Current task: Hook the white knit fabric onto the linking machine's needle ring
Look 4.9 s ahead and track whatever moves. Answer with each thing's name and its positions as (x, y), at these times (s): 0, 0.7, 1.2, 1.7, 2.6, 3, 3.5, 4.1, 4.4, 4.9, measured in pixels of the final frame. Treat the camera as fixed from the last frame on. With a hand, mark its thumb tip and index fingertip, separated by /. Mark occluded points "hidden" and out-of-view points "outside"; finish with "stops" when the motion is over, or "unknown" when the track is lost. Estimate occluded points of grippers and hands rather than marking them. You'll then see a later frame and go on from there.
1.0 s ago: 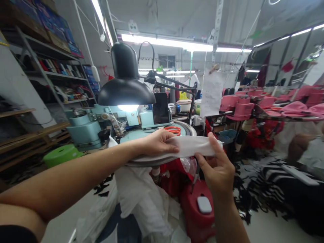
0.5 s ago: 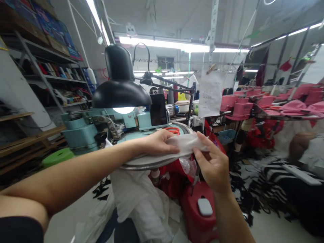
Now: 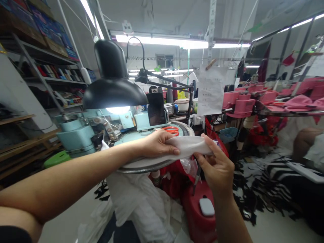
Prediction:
white knit fabric: (138, 189) (139, 186) (138, 187) (143, 186) (153, 182) (154, 180) (158, 178) (156, 180) (159, 178) (162, 176)
left hand: (182, 154)/(174, 155) (182, 153)/(176, 154) (180, 149)/(174, 150) (186, 150)/(177, 150) (186, 148)/(181, 149) (190, 145)/(183, 146) (191, 145)/(185, 146) unknown
right hand: (195, 153)/(205, 136) (197, 156)/(206, 139) (196, 152)/(200, 137) (197, 147)/(199, 135) (204, 148)/(211, 139) (200, 143)/(201, 143) (197, 144)/(198, 142) (201, 146)/(202, 145) (195, 143)/(196, 142) (197, 144)/(199, 143)

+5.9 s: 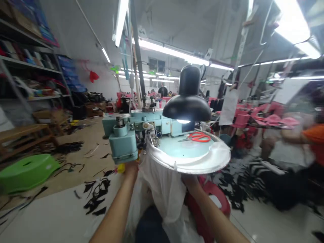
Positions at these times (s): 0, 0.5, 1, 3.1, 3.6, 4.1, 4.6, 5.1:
white knit fabric: (165, 188) (174, 198) (174, 201) (191, 202) (189, 212) (205, 210) (198, 212) (195, 210)
right hand: (180, 163)/(179, 158) (209, 206)/(210, 209) (184, 190)/(179, 189) (204, 191)/(198, 192) (210, 212)/(199, 207) (221, 197)/(218, 205) (215, 195)/(207, 195) (215, 206)/(208, 199)

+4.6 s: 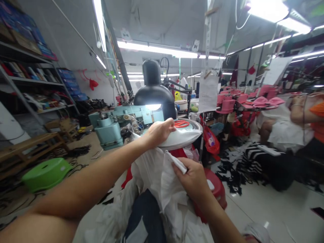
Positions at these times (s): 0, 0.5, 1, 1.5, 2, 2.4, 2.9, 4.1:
white knit fabric: (161, 177) (161, 177) (161, 175) (162, 166) (168, 168) (170, 162) (173, 157) (170, 157)
left hand: (175, 130)/(174, 130) (177, 129)/(172, 131) (149, 153)/(149, 148) (154, 152)/(156, 149) (180, 150)/(180, 136) (197, 136)/(190, 137) (197, 134)/(197, 137) (199, 137)/(196, 135)
right hand: (175, 164)/(170, 165) (176, 172)/(171, 168) (168, 164)/(171, 167) (183, 141)/(182, 143) (190, 138)/(194, 142) (189, 149)/(179, 158) (189, 150)/(187, 151) (176, 149)/(175, 148)

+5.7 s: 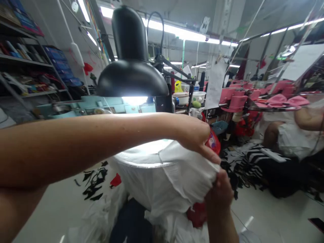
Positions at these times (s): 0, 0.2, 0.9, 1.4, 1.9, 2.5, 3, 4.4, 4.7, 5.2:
white knit fabric: (170, 181) (172, 177) (168, 174) (173, 174) (158, 177) (145, 181) (157, 184) (115, 197) (98, 199) (79, 205)
red-handled scissors: (155, 129) (155, 129) (155, 129) (155, 129) (155, 129) (174, 118) (227, 163) (178, 181) (156, 173) (139, 171)
left hand: (214, 151)/(198, 147) (216, 148)/(206, 150) (207, 145)/(201, 140) (208, 145)/(198, 140) (188, 142)/(174, 136) (184, 139)/(175, 139) (192, 130)/(187, 131) (148, 162)/(147, 159) (138, 162)/(139, 158) (124, 161)/(124, 157)

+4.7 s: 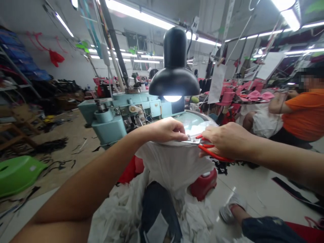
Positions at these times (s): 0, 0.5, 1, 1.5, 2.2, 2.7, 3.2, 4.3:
white knit fabric: (172, 165) (162, 170) (161, 164) (157, 168) (152, 163) (156, 161) (158, 161) (167, 162)
red-handled scissors: (204, 145) (193, 146) (191, 123) stops
left hand: (184, 142)/(180, 141) (174, 142)/(169, 141) (144, 128)/(145, 124) (148, 146)/(151, 142) (147, 146)/(148, 146) (151, 148)/(152, 147) (153, 148)/(153, 147) (161, 151)/(160, 150)
right hand: (199, 155)/(208, 141) (186, 157)/(196, 140) (192, 129)/(196, 126) (169, 140)/(172, 140) (183, 156)/(174, 156) (181, 163)/(173, 157) (187, 147)/(179, 144) (200, 157)/(191, 155)

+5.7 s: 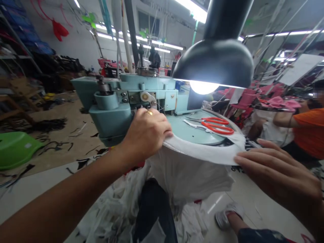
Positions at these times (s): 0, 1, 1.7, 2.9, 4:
white knit fabric: (192, 169) (199, 171) (201, 172) (206, 170) (212, 169)
left hand: (170, 134)/(168, 135) (190, 159)/(188, 156) (195, 162)/(192, 157) (200, 160)/(201, 157) (208, 158)/(210, 158)
right hand: (246, 166)/(237, 164) (243, 152)/(236, 151) (242, 162)/(240, 161) (248, 157)/(247, 156) (249, 157)/(243, 154)

